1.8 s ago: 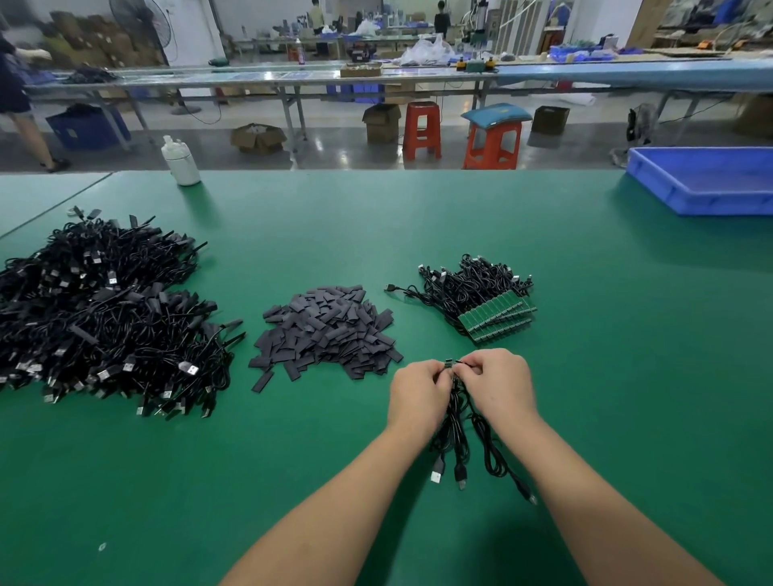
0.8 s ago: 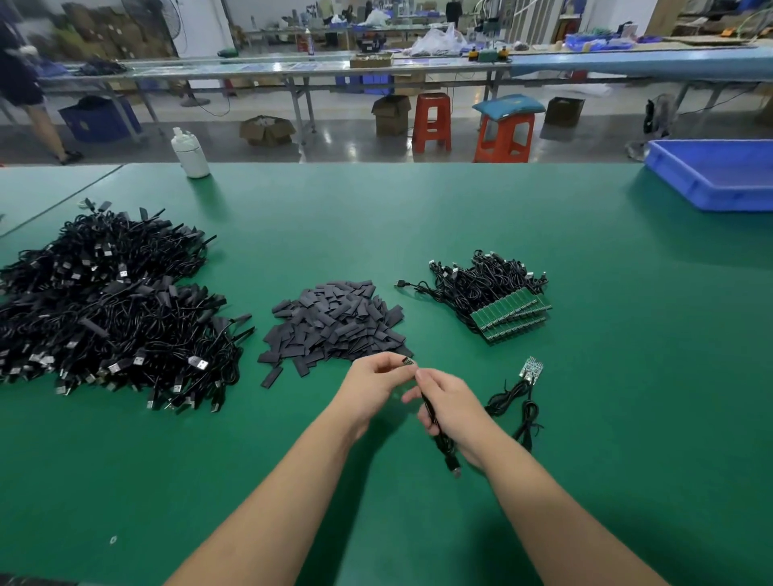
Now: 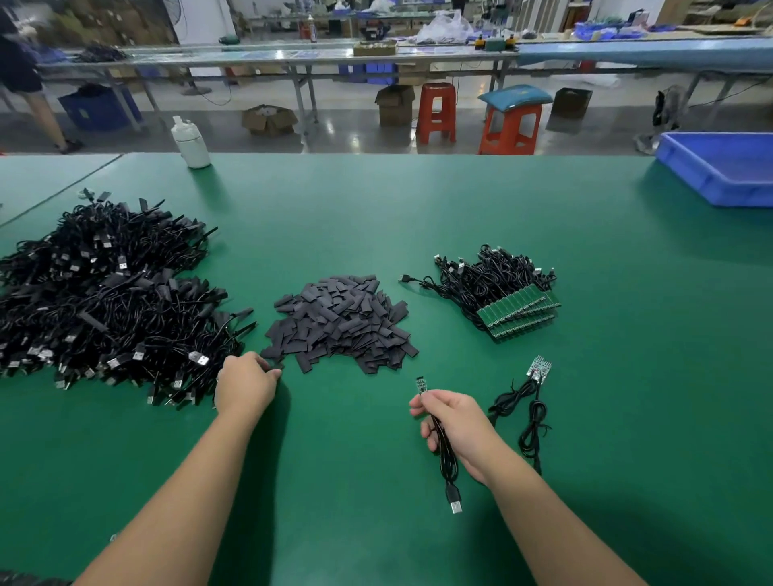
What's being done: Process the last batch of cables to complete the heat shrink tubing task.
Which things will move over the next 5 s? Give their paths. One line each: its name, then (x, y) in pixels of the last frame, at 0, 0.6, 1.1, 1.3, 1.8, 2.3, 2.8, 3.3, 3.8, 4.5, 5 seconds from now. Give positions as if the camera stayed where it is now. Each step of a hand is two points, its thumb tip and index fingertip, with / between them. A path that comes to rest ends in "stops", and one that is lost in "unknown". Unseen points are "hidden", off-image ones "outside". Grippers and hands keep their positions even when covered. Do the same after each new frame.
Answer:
black USB cable with small circuit board: (444, 449) (452, 465) (453, 464) (452, 465) (455, 462) (458, 462) (460, 465) (460, 472) (451, 478) (457, 465) (453, 468)
flat dark heat shrink sleeve: (271, 365) (383, 412) (407, 411) (409, 413) (394, 408) (396, 409) (396, 414) (396, 420) stops
left hand: (276, 368)/(264, 371) (379, 413)/(386, 409) (417, 420)/(418, 407) (406, 414)/(410, 402) (385, 410)/(389, 398) (386, 412)/(394, 399) (389, 414)/(395, 404) (384, 427)/(394, 421) (388, 411)/(391, 408) (383, 425)/(396, 412) (376, 439)/(396, 412)
right hand: (421, 401)/(410, 410) (411, 410)/(404, 415) (417, 409)/(409, 416) (417, 410)/(408, 416) (415, 410)/(402, 425) (415, 412)/(403, 428) (413, 417)/(402, 434) (409, 420)/(403, 444) (408, 419)/(395, 417) (410, 432)/(411, 425) (408, 431)/(408, 424)

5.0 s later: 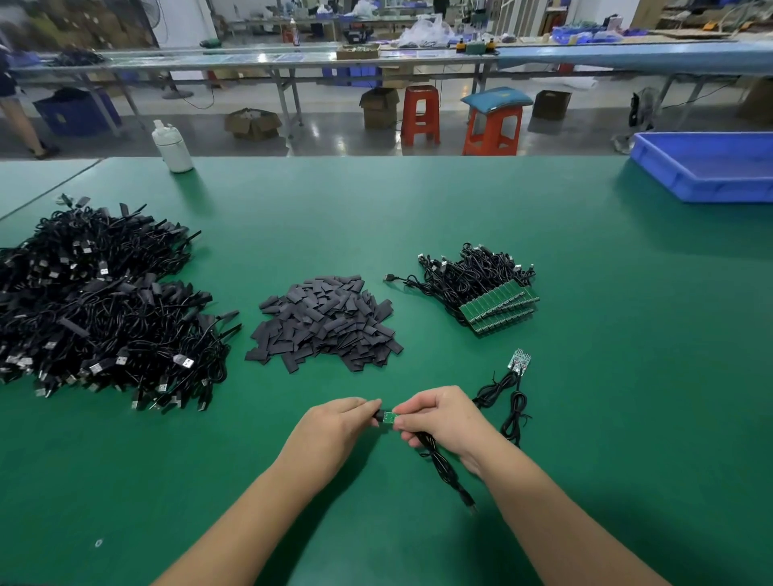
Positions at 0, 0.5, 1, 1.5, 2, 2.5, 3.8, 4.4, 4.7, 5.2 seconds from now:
black USB cable with small circuit board: (437, 459) (432, 459) (423, 418) (449, 461) (435, 464) (419, 470) hidden hidden hidden hidden
black USB cable with small circuit board: (490, 391) (490, 391) (490, 391) (490, 391) (490, 391) (490, 391) (481, 393) (459, 405) (428, 368) (432, 367)
black USB cable with small circuit board: (516, 413) (516, 413) (516, 413) (516, 413) (516, 413) (516, 413) (513, 415) (494, 416) (460, 427) (462, 427)
flat dark heat shrink sleeve: (379, 416) (391, 415) (389, 412) (390, 412) (390, 415) (400, 416) hidden hidden hidden hidden
left hand: (363, 435)/(382, 407) (362, 441)/(388, 407) (380, 404)/(388, 416) (387, 412)/(396, 406) (388, 417)/(396, 409) (375, 428)/(399, 408) (188, 330)/(181, 316) (429, 373)/(420, 350) (436, 355)/(437, 348) (437, 364)/(439, 375)
right hand: (394, 425)/(394, 419) (396, 419)/(395, 413) (398, 414)/(394, 410) (404, 408)/(395, 424) (397, 408)/(404, 429) (401, 409)/(401, 437) (504, 368)/(533, 356) (466, 353)/(472, 352) (444, 356)/(437, 356) (445, 355)/(441, 357)

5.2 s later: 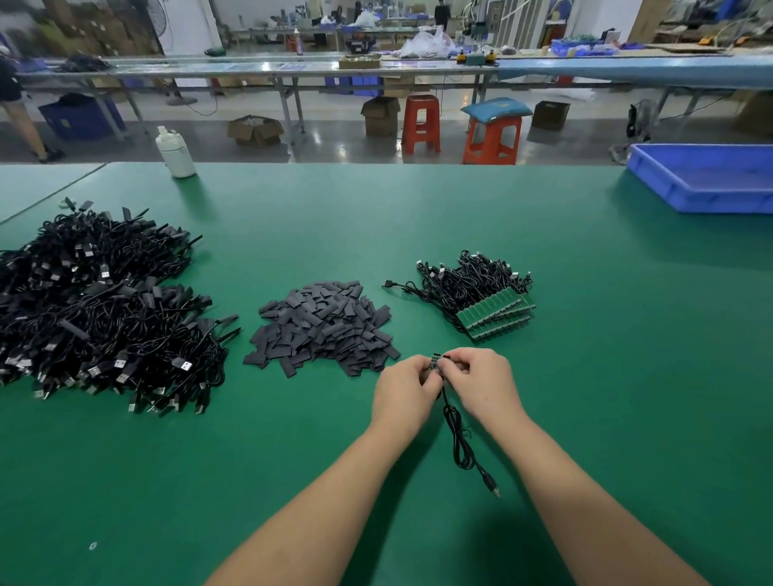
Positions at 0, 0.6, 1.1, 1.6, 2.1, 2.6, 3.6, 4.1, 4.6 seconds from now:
black USB cable with small circuit board: (429, 372) (433, 378) (395, 418) (422, 433) (440, 451) (442, 454) stops
black USB cable with small circuit board: (458, 433) (460, 441) (481, 428) (489, 405) stops
flat dark heat shrink sleeve: hidden hidden hidden hidden (257, 362) (308, 375) (378, 409) (387, 412) (396, 411)
left hand: (434, 369)/(436, 380) (433, 376)/(432, 390) (401, 366)/(400, 383) (400, 367)/(400, 379) (250, 371)/(248, 350) (301, 379)/(307, 376) (380, 414)/(383, 401) (391, 418)/(396, 404) (399, 413)/(404, 407)
right hand: (442, 361)/(438, 363) (444, 367)/(441, 375) (487, 352)/(481, 350) (398, 380)/(387, 384) (403, 401)/(391, 397) (404, 404)/(392, 404) (406, 408)/(395, 409) (404, 408)/(395, 405) (409, 416)/(393, 405)

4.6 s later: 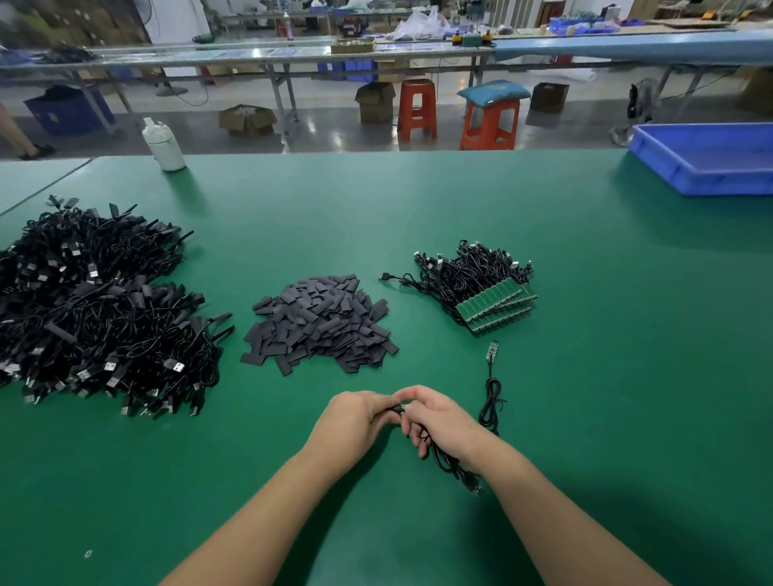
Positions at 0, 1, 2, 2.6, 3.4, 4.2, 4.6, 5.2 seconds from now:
black USB cable with small circuit board: (444, 458) (445, 462) (433, 457) (411, 399) (201, 368) hidden hidden hidden
black USB cable with small circuit board: (490, 401) (490, 401) (490, 401) (490, 401) (494, 455) (435, 404) (412, 411) (416, 410)
flat dark heat shrink sleeve: (395, 410) (389, 411) (392, 409) (406, 351) hidden hidden hidden hidden
flat dark heat shrink sleeve: (252, 359) (252, 359) (252, 359) (252, 359) (252, 359) (262, 382) (303, 394) (371, 415)
left hand: (398, 412)/(403, 405) (390, 411)/(392, 403) (389, 410)/(390, 402) (412, 403)/(410, 401) (183, 339)/(178, 318) (273, 386)/(268, 380) (279, 404)/(269, 398) (354, 418)/(378, 405)
right hand: (409, 414)/(392, 403) (400, 411)/(394, 416) (398, 409)/(395, 413) (412, 370)/(409, 370) (467, 390)/(481, 392) (437, 395)/(422, 400) (414, 403)/(402, 408) (411, 413)/(401, 400)

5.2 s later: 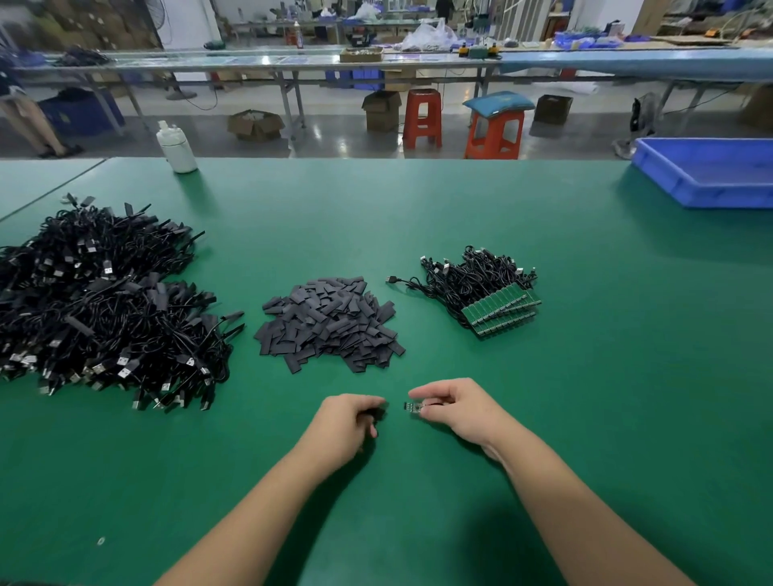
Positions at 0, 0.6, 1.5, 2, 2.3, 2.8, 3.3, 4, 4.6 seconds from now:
black USB cable with small circuit board: (423, 407) (420, 412) (419, 416) (418, 416) (418, 419) (412, 423) (448, 449) (204, 294) hidden
flat dark heat shrink sleeve: (378, 412) (391, 409) (400, 414) (404, 414) (409, 418) (406, 422) (403, 388) (207, 262) hidden
left hand: (361, 415)/(385, 404) (384, 408)/(388, 401) (397, 415)/(406, 399) (404, 414)/(408, 406) (407, 416)/(413, 407) (398, 428)/(410, 409) (398, 406)/(396, 362) (209, 310)/(191, 304) (379, 364)/(364, 337)
right hand: (417, 411)/(408, 398) (421, 418)/(418, 410) (418, 424)/(416, 415) (422, 414)/(415, 419) (422, 413)/(414, 423) (418, 420)/(407, 436) (412, 402)/(405, 403) (439, 402)/(445, 373) (515, 319)/(489, 279)

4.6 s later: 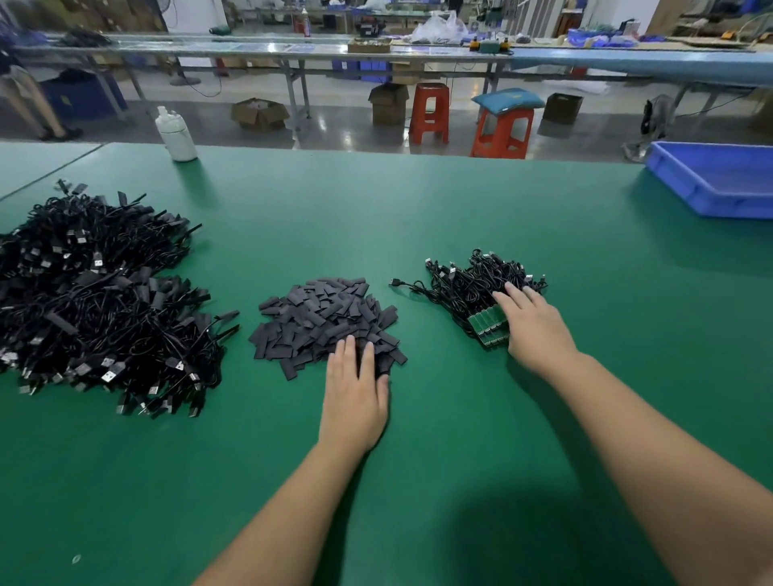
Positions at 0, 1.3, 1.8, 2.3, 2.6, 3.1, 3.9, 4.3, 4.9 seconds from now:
circuit board strip with black cables: (486, 300) (529, 286) (551, 438) (553, 444) (547, 446) (550, 446) (542, 444) stops
black USB cable with small circuit board: hidden hidden (493, 443) (494, 452) (491, 453) (456, 434) (405, 463) (427, 471) (435, 481)
left hand: (381, 374)/(365, 344) (384, 373)/(368, 347) (506, 374)/(507, 390) (503, 374)/(496, 404) (491, 371)/(489, 400) (447, 366)/(449, 393) (385, 388)/(377, 402) (290, 367)/(270, 366) (295, 378)/(279, 374)
right hand: (526, 331)/(499, 288) (503, 249)/(507, 242) (516, 365)/(527, 379) (496, 361)/(513, 375) (487, 361)/(499, 373) (491, 358)/(496, 368) (358, 421)/(356, 393) (395, 393)/(376, 405) (388, 420)/(381, 413)

